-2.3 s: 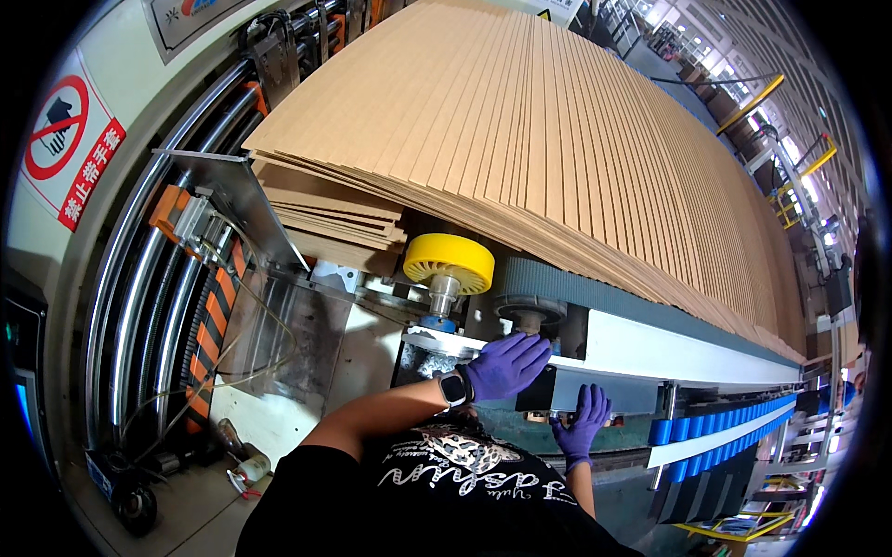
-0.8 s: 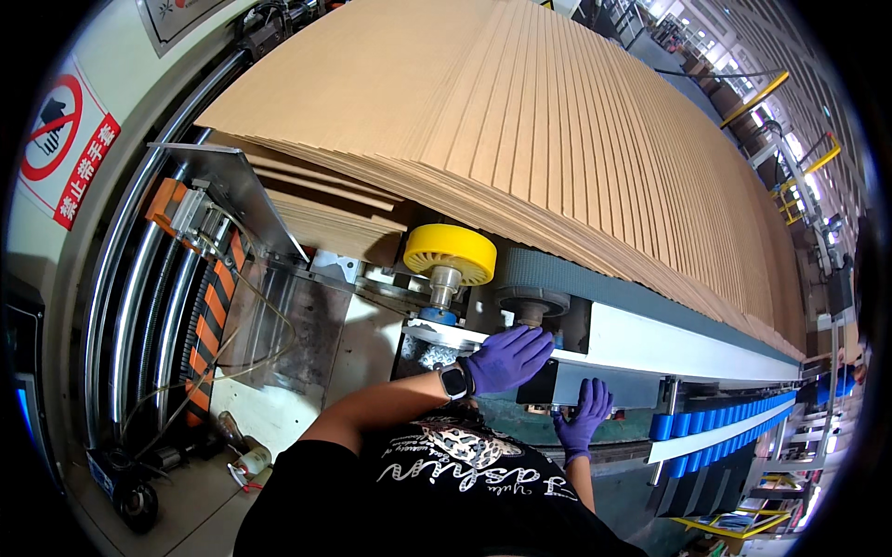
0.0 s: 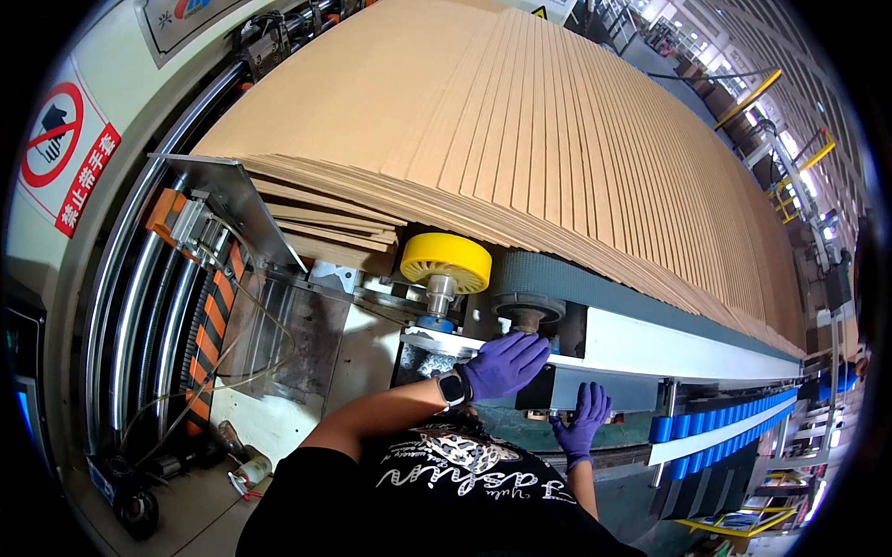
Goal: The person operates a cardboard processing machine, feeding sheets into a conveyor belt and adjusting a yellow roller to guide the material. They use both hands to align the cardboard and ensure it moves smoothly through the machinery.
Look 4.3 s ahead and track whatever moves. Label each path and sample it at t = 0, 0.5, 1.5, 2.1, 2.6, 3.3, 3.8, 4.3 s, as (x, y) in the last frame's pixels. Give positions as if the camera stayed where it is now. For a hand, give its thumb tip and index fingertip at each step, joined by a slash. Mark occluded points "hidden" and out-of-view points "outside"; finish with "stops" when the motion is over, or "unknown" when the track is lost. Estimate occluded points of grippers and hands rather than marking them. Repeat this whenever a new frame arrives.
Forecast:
stack of brown cardboard sheets: (513, 143) (513, 143) (513, 143) (513, 143) (513, 143) (588, 148) (601, 150) (538, 158)
left hand: (530, 371)/(546, 351) (530, 371)/(546, 350) (528, 370)/(546, 350) (528, 372)/(545, 351) (377, 217)/(358, 200) (350, 152)/(341, 166) (373, 159)/(371, 169) (382, 174)/(360, 145)

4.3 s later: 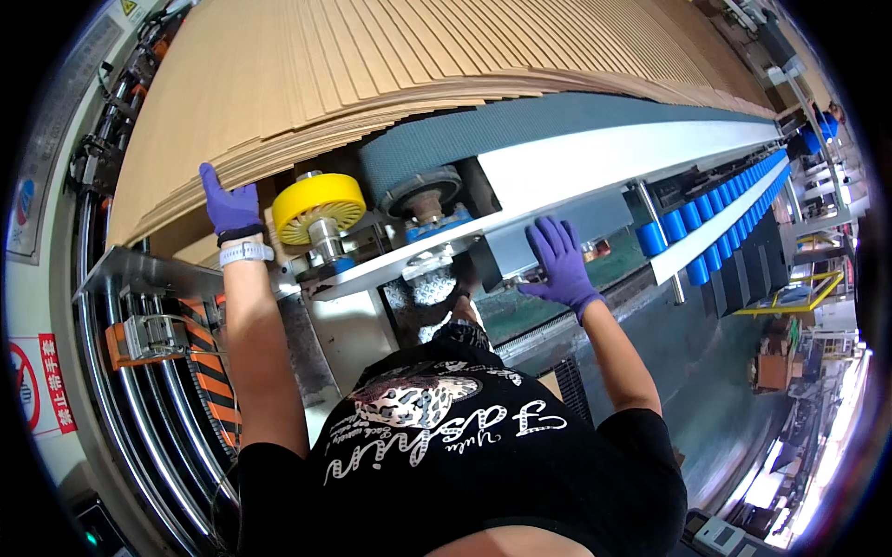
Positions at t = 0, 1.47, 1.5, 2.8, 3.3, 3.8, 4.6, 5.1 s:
stack of brown cardboard sheets: (369, 56) (346, 45) stops
left hand: (239, 172)/(211, 164) (215, 195)/(183, 199) (212, 199)/(184, 203) (351, 225)/(319, 202) (348, 227)/(319, 205) (349, 227)/(321, 206) (351, 231)/(302, 204) (283, 224)/(250, 220)

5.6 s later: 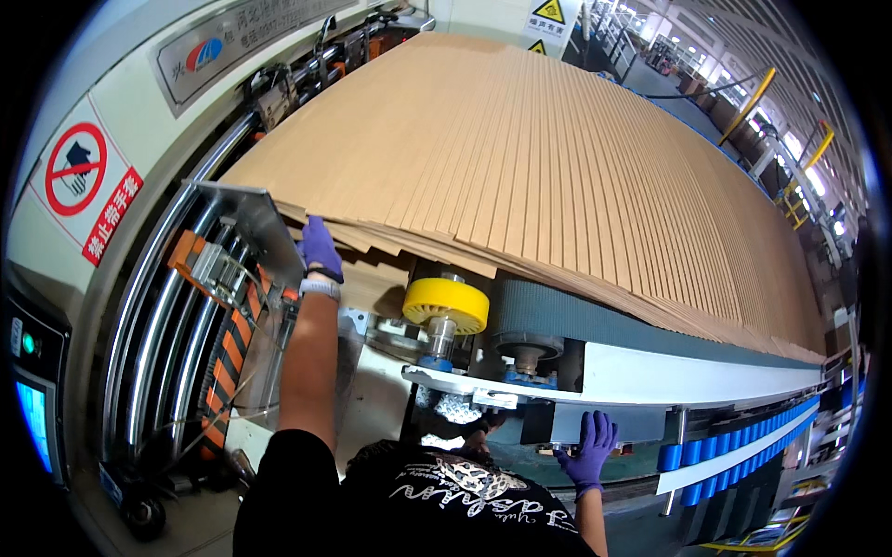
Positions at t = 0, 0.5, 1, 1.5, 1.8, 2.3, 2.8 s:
left hand: (319, 221)/(313, 215) (332, 201)/(340, 209) (338, 231)/(359, 225) (361, 248)/(388, 272) (370, 309)/(373, 313) (463, 363)/(459, 332) (468, 365)/(464, 337)

